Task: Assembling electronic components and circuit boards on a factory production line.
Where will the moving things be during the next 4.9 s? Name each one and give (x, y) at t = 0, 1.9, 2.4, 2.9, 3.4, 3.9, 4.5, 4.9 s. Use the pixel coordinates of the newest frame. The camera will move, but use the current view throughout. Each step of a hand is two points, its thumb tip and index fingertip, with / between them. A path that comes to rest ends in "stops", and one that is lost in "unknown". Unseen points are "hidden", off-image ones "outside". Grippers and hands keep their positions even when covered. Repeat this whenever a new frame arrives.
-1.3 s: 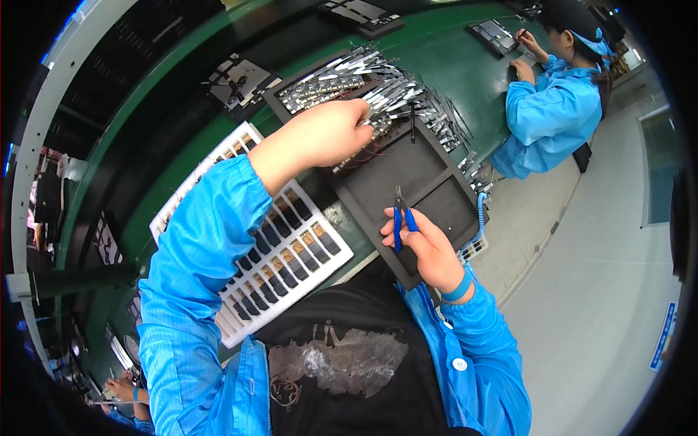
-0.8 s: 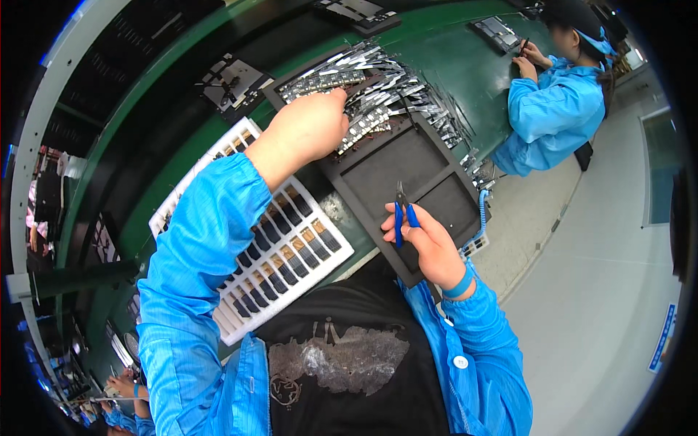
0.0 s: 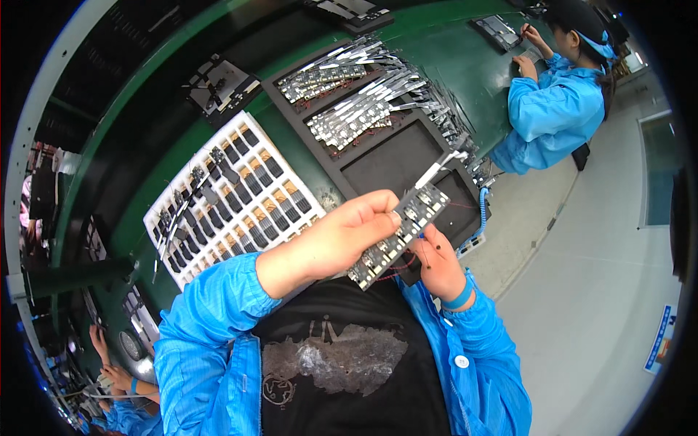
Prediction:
long circuit board panel with ribbon cables: (398, 237) (370, 165) (369, 170) (374, 174) (384, 175) (385, 173) (390, 178) (391, 179)
left hand: (399, 215)/(401, 228) (372, 163)/(367, 162) (373, 169)/(367, 167) (366, 160)/(381, 170) (370, 150)/(389, 175) (368, 148)/(387, 176) (380, 164)/(396, 172) (380, 165)/(396, 171)
right hand: (409, 241)/(395, 217) (400, 249)/(400, 213) (398, 250)/(402, 212) (398, 251)/(397, 220) (394, 252)/(387, 231) (398, 254)/(388, 224) (400, 244)/(403, 205) (399, 242)/(401, 206)

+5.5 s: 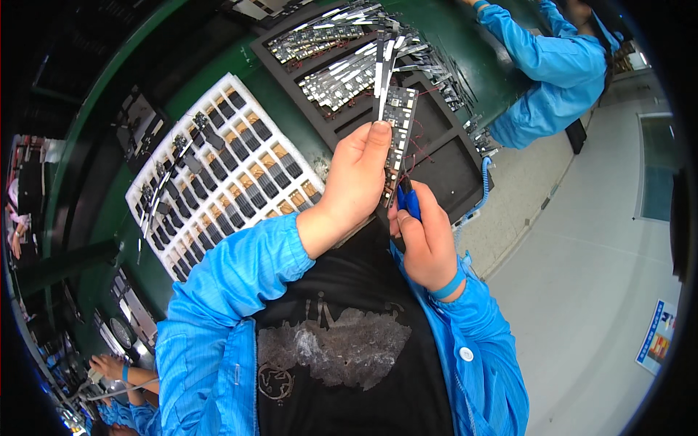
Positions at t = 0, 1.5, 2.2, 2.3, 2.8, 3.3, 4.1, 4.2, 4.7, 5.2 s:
blue-handled cutting pliers: (408, 198) (415, 195) (414, 198) (415, 197) (454, 184) (469, 193) (453, 197) (448, 192) (435, 196) (432, 191)
long circuit board panel with ribbon cables: (397, 147) (403, 154) (406, 157) (405, 166) (402, 150) (410, 121) (388, 138) stops
small circuit board with ribbon cable: (200, 120) (200, 120) (200, 120) (200, 120) (200, 120) (200, 120) (200, 120) (200, 120) (198, 121) (164, 94)
small circuit board with ribbon cable: hidden hidden hidden hidden (469, 113) (484, 128) (463, 136) (457, 131) (441, 137) (434, 133)
small circuit board with ribbon cable: hidden hidden hidden hidden (479, 123) (495, 138) (476, 141) (470, 136) (454, 142) (448, 138)
left hand: (382, 119)/(401, 143) (392, 135)/(407, 149) (397, 131)/(416, 165) (401, 136)/(417, 166) (414, 108)/(421, 133) (417, 129)/(393, 133) (217, 150)/(213, 141) (177, 151)/(173, 146) (210, 124)/(193, 130) (172, 90)/(174, 96)
right hand: (402, 212)/(395, 190) (411, 207)/(411, 178) (414, 213)/(399, 196) (414, 208)/(400, 190) (449, 194)/(442, 172) (466, 207)/(460, 181) (446, 212)/(438, 186) (444, 210)/(434, 184) (433, 215)/(422, 188) (428, 211)/(417, 185)

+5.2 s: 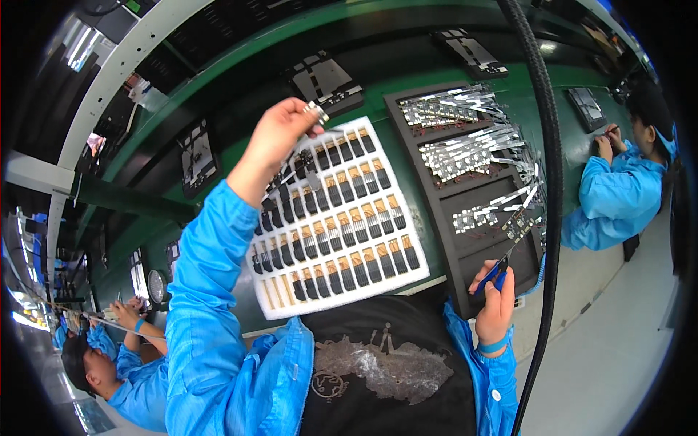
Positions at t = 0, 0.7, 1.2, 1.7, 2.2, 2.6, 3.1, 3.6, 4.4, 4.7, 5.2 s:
blue-handled cutting pliers: (498, 269) (500, 279) (478, 272) (465, 274) (472, 269) (472, 269) (472, 267) (468, 267) (505, 268) (572, 194) (559, 173)
small circuit board with ribbon cable: (316, 112) (316, 101) (322, 105) (341, 115) (341, 115) (341, 115) hidden hidden hidden hidden hidden
small circuit board with ribbon cable: (514, 223) (526, 231) (485, 217) (463, 212) (468, 227) (472, 226) (469, 225) (473, 226) (456, 220) (430, 213) (408, 211)
small circuit board with ribbon cable: (522, 230) (535, 238) (480, 230) (462, 225) (464, 239) (467, 239) (464, 239) (466, 240) (449, 235) (423, 227) (403, 224)
thin circuit board edge strip: hidden hidden (478, 254) (458, 253) (458, 264) (460, 264) (458, 265) (454, 273) (522, 235) (562, 194) hidden
left hand: (317, 109)/(315, 115) (313, 90)/(317, 89) (407, 111)/(409, 123) (470, 197)/(460, 212) (475, 209)/(458, 226) (476, 215)/(461, 228) (473, 199)/(467, 223) (480, 193)/(478, 223) (457, 187)/(454, 220) (431, 180)/(424, 214) (403, 179)/(403, 213)
right hand: (490, 285)/(488, 262) (497, 289)/(496, 266) (472, 284)/(473, 263) (462, 286)/(466, 261) (468, 281)/(473, 251) (468, 282)/(474, 252) (468, 278)/(476, 253) (462, 278)/(462, 259) (504, 278)/(495, 254) (573, 206)/(574, 195) (558, 181)/(561, 177)

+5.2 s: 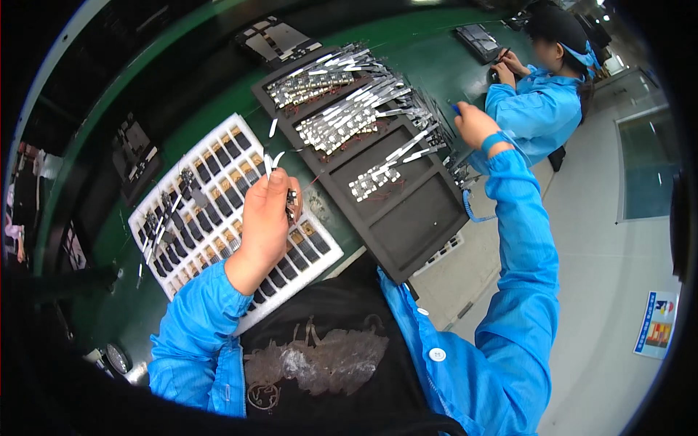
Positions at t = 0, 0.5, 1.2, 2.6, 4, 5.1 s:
blue-handled cutting pliers: (456, 109) (415, 222) stops
small circuit board with ribbon cable: (291, 198) (305, 221) (270, 258) (262, 247) (247, 247) hidden
small circuit board with ribbon cable: (291, 214) (302, 236) (282, 254) (272, 240) (266, 240) (300, 218)
left hand: (274, 168)/(289, 202) (306, 206)/(305, 226) (285, 271)/(269, 256) (263, 257)/(253, 243) (251, 254)/(244, 254) unknown
right hand: (457, 117)/(459, 112) (421, 231)/(420, 205) (283, 261)/(290, 256) (286, 242)/(287, 248) (276, 239)/(285, 242) (314, 220)/(315, 226)

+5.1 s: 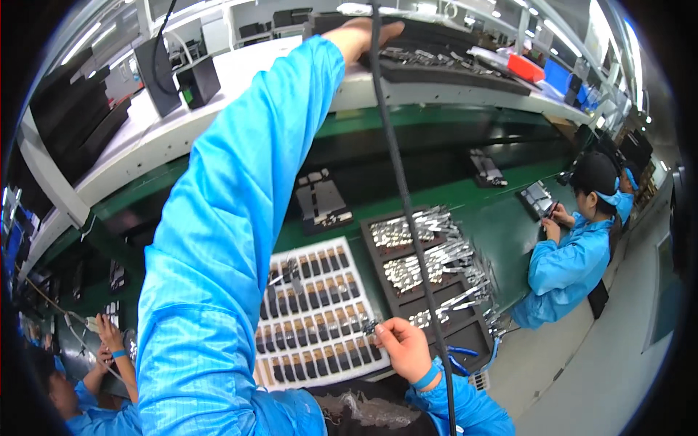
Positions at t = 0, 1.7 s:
small circuit board with ribbon cable: (370, 326) (363, 340)
left hand: (405, 28)/(385, 38) (274, 198)/(271, 202)

